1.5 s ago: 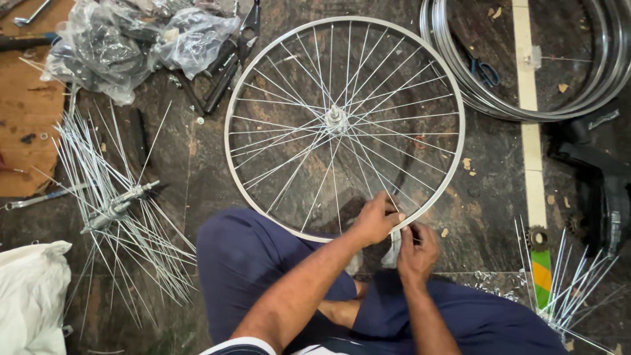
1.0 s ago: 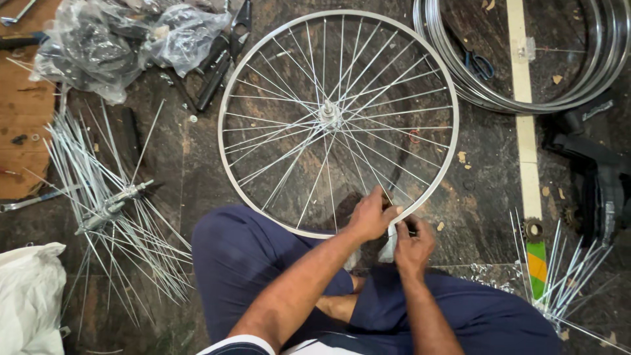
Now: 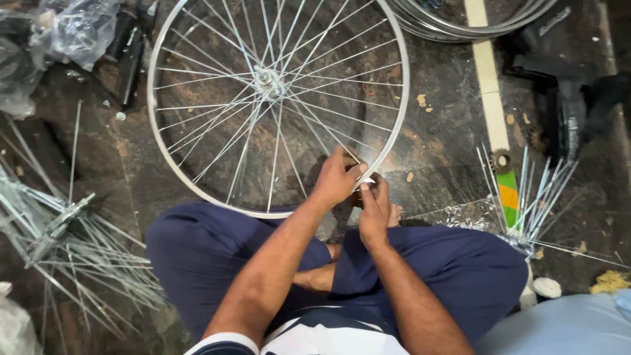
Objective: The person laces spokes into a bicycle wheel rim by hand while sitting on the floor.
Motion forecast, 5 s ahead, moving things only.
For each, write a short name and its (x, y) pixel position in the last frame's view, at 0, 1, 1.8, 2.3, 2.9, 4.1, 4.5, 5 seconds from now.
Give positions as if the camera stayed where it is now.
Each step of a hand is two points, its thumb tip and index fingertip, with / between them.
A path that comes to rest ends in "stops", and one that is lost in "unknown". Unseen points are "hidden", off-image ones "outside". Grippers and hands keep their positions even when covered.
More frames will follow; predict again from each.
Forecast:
silver spoked bicycle wheel: (275, 89) (269, 94) (271, 88) (265, 95) (261, 86) (262, 87) stops
left hand: (366, 163)/(353, 154) (259, 131)/(249, 127) (265, 155)/(267, 155) (320, 181)/(302, 165) (314, 182)/(296, 169) (338, 174)/(326, 173) (338, 177)/(325, 178) (338, 179)/(326, 180)
right hand: (364, 185)/(370, 172) (327, 195)/(356, 164) (328, 191)/(354, 164) (329, 194)/(356, 164) (329, 201)/(356, 162) (328, 227)/(323, 216) (361, 204)/(361, 198) (356, 199)/(367, 196)

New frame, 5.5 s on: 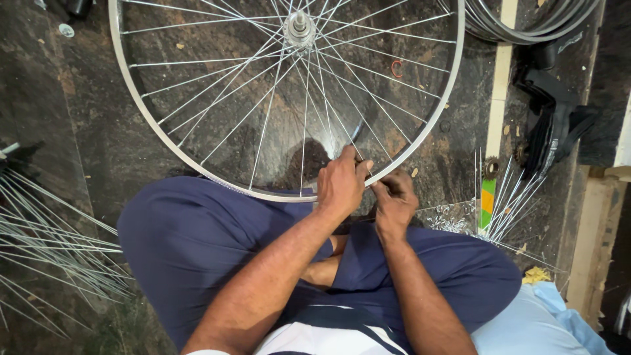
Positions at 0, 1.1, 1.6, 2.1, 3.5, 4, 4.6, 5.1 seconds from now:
silver spoked bicycle wheel: (293, 35) (294, 33) (299, 26) (312, 37) (314, 40) (305, 40) (294, 34) (282, 15)
left hand: (369, 162)/(354, 161) (363, 170)/(360, 165) (373, 166)/(372, 161) (373, 163)/(365, 159) (368, 157)/(365, 153) (362, 156)/(359, 150) (366, 142)/(360, 138) (336, 146)/(321, 144)
right hand: (373, 182)/(381, 179) (372, 177)/(379, 170) (372, 172)/(377, 166) (372, 171)/(378, 164) (502, 212)/(512, 200) (413, 225)/(417, 205) (405, 225)/(406, 208) (411, 218)/(410, 208)

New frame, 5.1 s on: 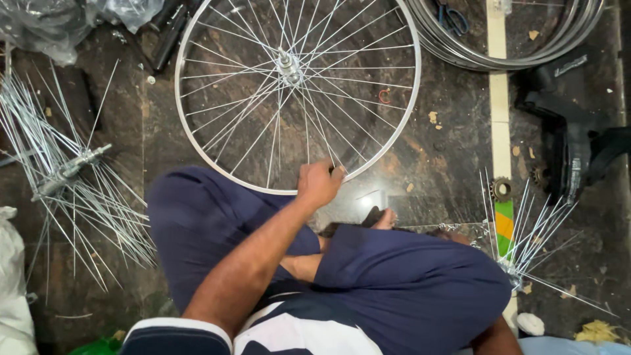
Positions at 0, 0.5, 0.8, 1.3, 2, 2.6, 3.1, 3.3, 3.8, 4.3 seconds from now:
silver spoked bicycle wheel: (295, 72) (283, 88) (276, 84) (280, 88) (278, 88) (278, 88) (278, 85) (278, 84) (291, 82) (289, 76)
left hand: (341, 168)/(329, 169) (349, 174)/(340, 170) (352, 167)/(340, 161) (352, 167)/(341, 163) (352, 167)/(341, 163) (351, 166)/(342, 162) (351, 163)/(343, 163) (352, 165)/(346, 163) (355, 164)/(347, 161) (354, 171)/(356, 159)
right hand: (431, 252)/(430, 241) (483, 225)/(482, 218) (363, 191)/(372, 186) (363, 191)/(374, 188) (361, 188)/(365, 183) (360, 188)/(364, 183) (361, 188)/(367, 183) (362, 186)/(365, 181) (364, 182)/(369, 178) (362, 177)/(365, 173)

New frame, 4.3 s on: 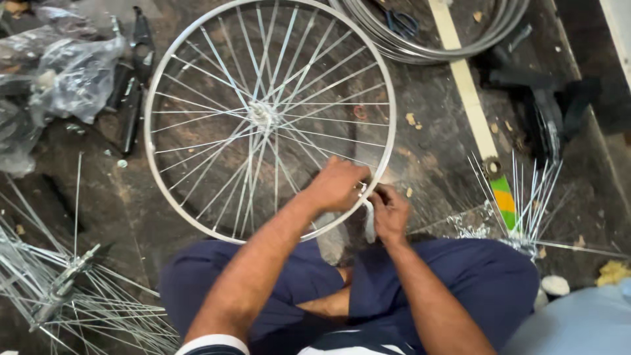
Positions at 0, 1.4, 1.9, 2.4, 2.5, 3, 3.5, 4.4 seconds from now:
left hand: (365, 193)/(363, 179) (363, 184)/(364, 167) (364, 184)/(362, 163) (356, 185)/(358, 166) (354, 182)/(358, 167) (286, 152)/(276, 138) (279, 135)/(274, 131) (314, 198)/(304, 186)
right hand: (371, 193)/(373, 187) (367, 190)/(371, 183) (363, 186)/(369, 176) (359, 188)/(364, 175) (360, 189)/(364, 176) (354, 191)/(364, 173) (353, 189)/(363, 171) (351, 203)/(364, 181)

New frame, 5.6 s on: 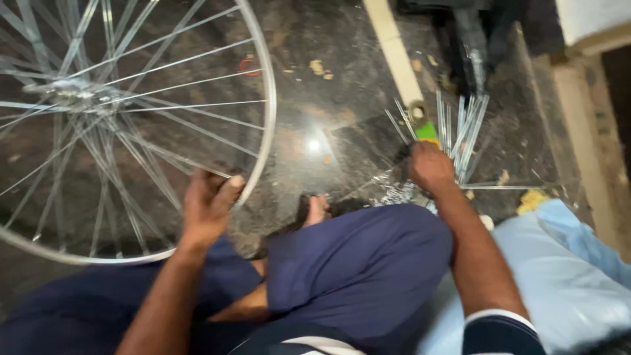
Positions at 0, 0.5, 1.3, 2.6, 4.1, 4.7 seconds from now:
silver spoked bicycle wheel: (99, 99) (95, 106) (110, 107) (87, 96) (134, 93) (149, 91)
left hand: (240, 180)/(227, 166) (249, 177)/(233, 170) (249, 179)/(232, 177) (248, 182)/(249, 168) (265, 167)/(268, 149) (264, 168)/(268, 151)
right hand: (413, 160)/(418, 153) (317, 194)/(316, 184) (274, 189)/(281, 183) (271, 184)/(275, 174) (277, 187)/(285, 169) outside/(229, 339)

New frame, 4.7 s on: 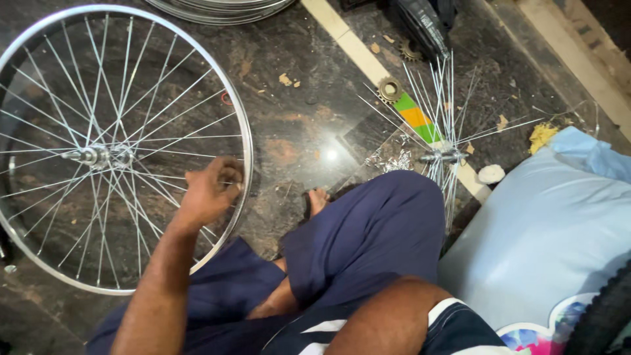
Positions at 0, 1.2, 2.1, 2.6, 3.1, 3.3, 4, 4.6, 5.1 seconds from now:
silver spoked bicycle wheel: (115, 154) (121, 154) (84, 174) (77, 183) (103, 182) (85, 185) (86, 182) (84, 184) (93, 183)
left hand: (238, 183)/(238, 168) (239, 181)/(240, 167) (219, 186)/(221, 170) (173, 227)/(148, 225) (211, 229)/(203, 221) (206, 219)/(197, 217) (194, 215)/(185, 217) (195, 213)/(188, 215) (196, 212)/(192, 210)
right hand: (228, 353)/(214, 332) (295, 342)/(272, 307) (370, 140)/(367, 132) (264, 193)/(260, 185) (237, 245)/(235, 239) (240, 237)/(241, 231) (235, 222)/(239, 212) stops

